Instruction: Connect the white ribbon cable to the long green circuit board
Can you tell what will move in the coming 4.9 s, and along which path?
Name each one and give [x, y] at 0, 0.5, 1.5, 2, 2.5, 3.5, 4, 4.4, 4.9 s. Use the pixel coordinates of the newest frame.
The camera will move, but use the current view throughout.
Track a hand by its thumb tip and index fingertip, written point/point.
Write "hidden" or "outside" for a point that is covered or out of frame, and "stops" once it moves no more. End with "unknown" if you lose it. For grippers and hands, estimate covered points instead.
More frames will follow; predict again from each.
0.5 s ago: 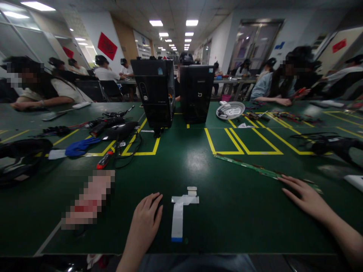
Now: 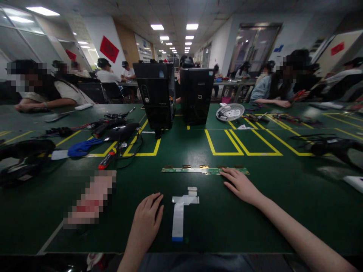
long green circuit board: [205, 171] [181, 179] [178, 179] stops
white ribbon cable with blue tip: [180, 211] [180, 211] [182, 205] [181, 203] [181, 203] [181, 203] [184, 211] [183, 211] [181, 202]
left hand: [161, 206]/[163, 196] [161, 206]/[164, 196] [196, 208]/[198, 199] [200, 208]/[200, 194] [201, 207]/[200, 194] [199, 207]/[200, 193] stops
right hand: [225, 182]/[220, 173] [204, 191]/[198, 180] [207, 197]/[201, 184] [206, 198]/[200, 184] stops

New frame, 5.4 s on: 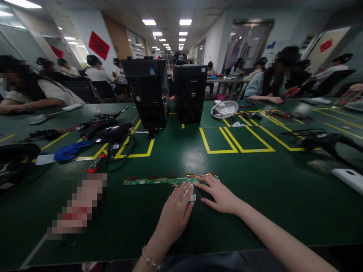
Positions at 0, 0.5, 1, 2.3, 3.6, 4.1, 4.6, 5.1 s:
long green circuit board: [171, 181] [170, 182] [171, 181] [191, 180] hidden [292, 160] stops
white ribbon cable with blue tip: [192, 198] [178, 210] [178, 210] [192, 208] hidden [280, 166] [281, 166] [287, 177]
left hand: [190, 201]/[194, 189] [150, 209]/[153, 198] stops
right hand: [203, 200]/[195, 184] [202, 198]/[194, 184] [199, 209]/[190, 192] [212, 209]/[203, 194] unknown

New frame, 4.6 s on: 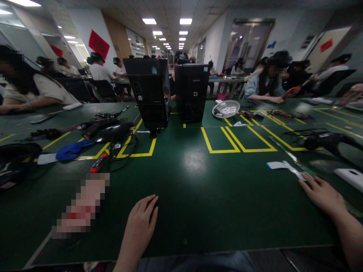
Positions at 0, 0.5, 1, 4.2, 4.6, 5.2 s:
long green circuit board: [295, 159] [296, 159] [298, 164] hidden hidden [194, 167]
white ribbon cable with blue tip: [284, 165] [290, 177] [286, 182] [178, 214] stops
right hand: [300, 179]/[304, 175] [301, 180]/[307, 180] [291, 186]/[292, 181] unknown

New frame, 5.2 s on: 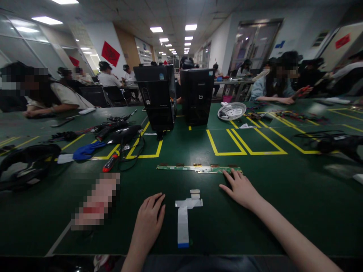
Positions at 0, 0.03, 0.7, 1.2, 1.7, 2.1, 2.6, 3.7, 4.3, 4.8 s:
long green circuit board: [200, 169] [198, 169] [184, 181] [182, 181] [180, 181] [179, 181] hidden [179, 182] stops
white ribbon cable with blue tip: [184, 215] [184, 215] [184, 215] [184, 215] [189, 207] [183, 206] stops
left hand: [163, 205]/[165, 196] [163, 205]/[165, 195] [163, 205]/[166, 196] [163, 205]/[166, 196] [186, 210]/[190, 199] [201, 211]/[203, 198] [204, 212]/[203, 195] [205, 209]/[204, 196] stops
right hand: [220, 184]/[225, 170] [219, 185]/[223, 171] [209, 202]/[212, 183] [216, 193]/[208, 184] [209, 197]/[202, 184] [209, 198]/[201, 185] unknown

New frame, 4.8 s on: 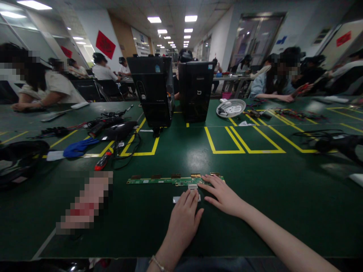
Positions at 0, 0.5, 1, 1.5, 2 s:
white ribbon cable with blue tip: [179, 202] [179, 202] [181, 212] [181, 221] [181, 209]
left hand: [200, 207]/[199, 194] [198, 209]/[200, 194] [197, 208]/[200, 195] [195, 200]/[200, 189] [153, 205]/[157, 195]

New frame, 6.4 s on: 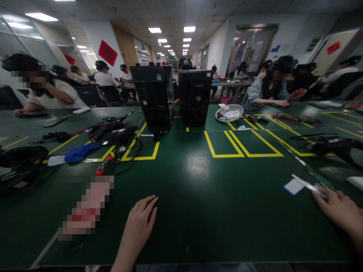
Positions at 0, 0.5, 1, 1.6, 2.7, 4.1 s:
long green circuit board: [306, 165] [307, 170] [307, 170] [307, 170] [307, 170] [254, 176]
white ribbon cable with blue tip: [297, 184] [301, 190] [295, 193] [199, 210] [183, 217] [183, 217]
right hand: [314, 189]/[320, 190] [317, 196]/[322, 194] [315, 200]/[311, 190] [210, 213]/[208, 193] [254, 187]/[251, 177] [263, 195]/[259, 183]

